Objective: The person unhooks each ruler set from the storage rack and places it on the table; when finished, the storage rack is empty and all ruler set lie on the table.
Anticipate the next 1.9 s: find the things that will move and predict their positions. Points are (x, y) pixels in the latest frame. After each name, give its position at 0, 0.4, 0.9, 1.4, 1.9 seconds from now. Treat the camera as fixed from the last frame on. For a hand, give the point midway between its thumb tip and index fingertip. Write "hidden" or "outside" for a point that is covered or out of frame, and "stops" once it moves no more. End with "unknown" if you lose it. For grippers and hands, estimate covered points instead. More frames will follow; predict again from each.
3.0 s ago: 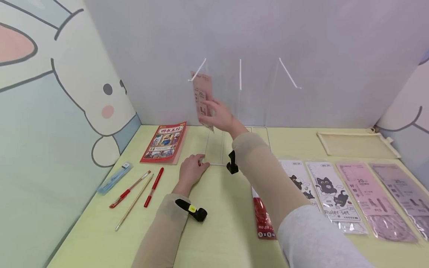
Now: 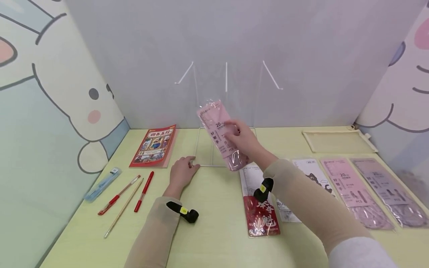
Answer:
pink packaged ruler set: (223, 136) (227, 149) (223, 174) (222, 194) (221, 202)
right hand: (225, 128) (230, 141) (224, 167) (223, 189) (222, 199)

